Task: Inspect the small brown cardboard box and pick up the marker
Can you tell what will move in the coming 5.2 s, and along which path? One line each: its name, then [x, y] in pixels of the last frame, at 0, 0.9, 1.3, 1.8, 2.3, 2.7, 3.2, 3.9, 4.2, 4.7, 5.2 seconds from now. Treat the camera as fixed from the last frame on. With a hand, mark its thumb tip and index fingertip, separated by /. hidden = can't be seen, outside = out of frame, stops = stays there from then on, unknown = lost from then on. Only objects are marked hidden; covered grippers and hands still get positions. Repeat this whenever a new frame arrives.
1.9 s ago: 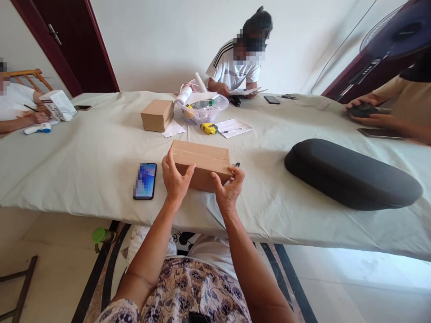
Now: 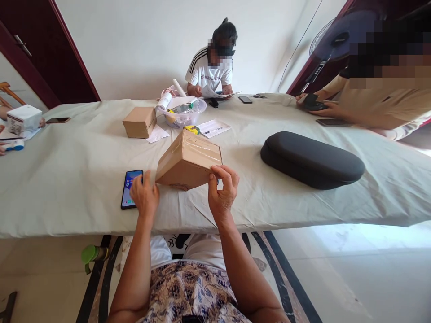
taped brown cardboard box with scribbles: [189, 161] [187, 159] [185, 158] [186, 160] [183, 161] [182, 160] [184, 160] [183, 162] [177, 162] [178, 170] [179, 170]
left hand: [153, 184]/[148, 171] [141, 183]/[130, 176] [156, 168]/[143, 157] [180, 166]/[163, 157] [172, 162]/[162, 151] [172, 170]/[156, 155] [171, 188]/[165, 174] [182, 192]/[180, 191] [182, 192]/[183, 195] [156, 185]/[149, 182] [178, 174]/[160, 164]
right hand: [213, 175]/[210, 168] [214, 176]/[210, 169] [212, 174]/[206, 168] [190, 166]/[195, 167] [204, 169]/[202, 160] [196, 186]/[194, 179] [198, 185]/[196, 184] [212, 182]/[212, 179] [207, 174]/[206, 172] [204, 175]/[201, 172] [192, 174]/[200, 173]

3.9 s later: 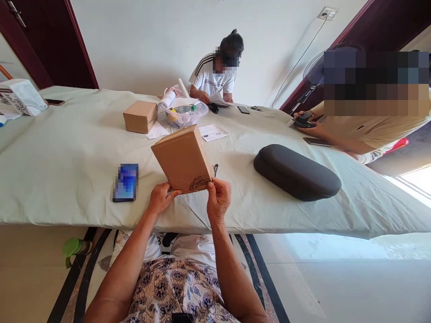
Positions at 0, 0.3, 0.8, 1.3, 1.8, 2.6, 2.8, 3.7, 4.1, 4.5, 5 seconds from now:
taped brown cardboard box with scribbles: [182, 161] [176, 160] [177, 168] [179, 168] [179, 168] [178, 167] [178, 167] [182, 171] [183, 177] [176, 172] [173, 170]
left hand: [177, 190]/[176, 189] [178, 191]/[178, 194] [153, 180]/[147, 177] [178, 171]/[160, 160] [182, 173]/[159, 160] [171, 172]/[159, 162] [170, 172]/[159, 162] [168, 184]/[161, 174] [164, 194]/[156, 182] [167, 188]/[149, 171] [186, 195]/[179, 179]
right hand: [210, 184]/[209, 180] [206, 175]/[204, 173] [203, 176]/[200, 173] [192, 173]/[199, 173] [190, 173]/[200, 172] [200, 190]/[199, 191] [200, 191]/[198, 192] [209, 184]/[221, 166] [209, 182]/[215, 166] [200, 184]/[201, 182] [184, 191]/[191, 182]

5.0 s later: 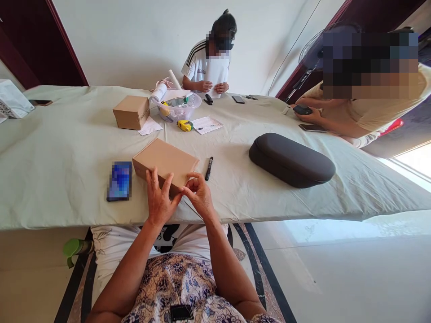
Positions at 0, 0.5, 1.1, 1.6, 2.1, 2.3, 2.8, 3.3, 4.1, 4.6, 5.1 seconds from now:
left hand: [181, 190]/[172, 174] [176, 195]/[172, 181] [176, 190]/[167, 178] [175, 188]/[163, 176] [160, 185]/[150, 175] [156, 185]/[151, 176] [170, 181]/[157, 164] [164, 178]/[155, 166] [187, 185]/[172, 173] [182, 186]/[171, 174] [181, 188]/[172, 175]
right hand: [178, 187]/[185, 177] [207, 171]/[205, 176] [200, 177]/[200, 181] [183, 183]/[191, 171] [190, 183]/[187, 178] [196, 177]/[192, 173] [187, 176]/[186, 172] [188, 179]/[181, 174] [185, 180]/[181, 178] [181, 184]/[180, 174] [186, 173]/[183, 165]

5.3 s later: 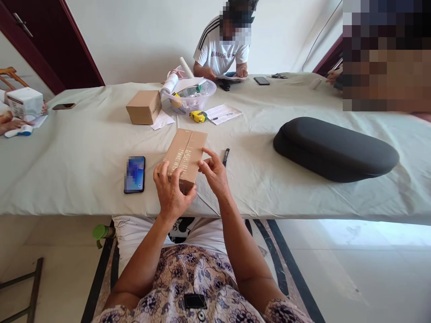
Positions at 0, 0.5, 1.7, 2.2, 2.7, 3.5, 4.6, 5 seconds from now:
taped brown cardboard box with scribbles: [183, 158] [186, 159] [181, 163] [177, 154] [181, 150] [186, 171] [189, 166] [189, 166]
left hand: [192, 183]/[182, 170] [189, 185]/[181, 171] [170, 180]/[159, 164] [160, 173]/[148, 163] [168, 169]/[158, 165] [167, 174]/[160, 154] [172, 158]/[166, 145] [172, 158]/[166, 144]
right hand: [198, 159]/[199, 150] [208, 143]/[210, 139] [213, 153]/[210, 155] [195, 165]/[203, 152] [196, 172]/[199, 155] [205, 169]/[206, 152] [205, 149]/[203, 144] [202, 151]/[202, 143]

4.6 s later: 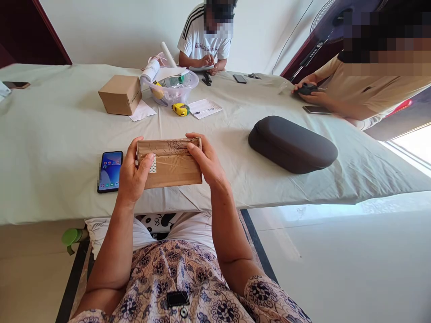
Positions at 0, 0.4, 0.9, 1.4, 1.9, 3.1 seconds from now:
taped brown cardboard box with scribbles: [170, 162] [170, 162] [170, 162] [171, 161] [169, 157] [165, 152]
black marker: [206, 154] [206, 154] [206, 154] [219, 157] [232, 160] [218, 155]
left hand: [151, 154]/[144, 139] [151, 153]/[144, 138] [152, 155]/[145, 140] [153, 158]/[145, 141] [154, 163]/[144, 142] [150, 165]/[141, 145]
right hand: [187, 144]/[185, 138] [183, 147]/[183, 137] [205, 137]/[195, 137] [200, 161]/[196, 162] [229, 166]/[231, 156] [211, 161]/[212, 153]

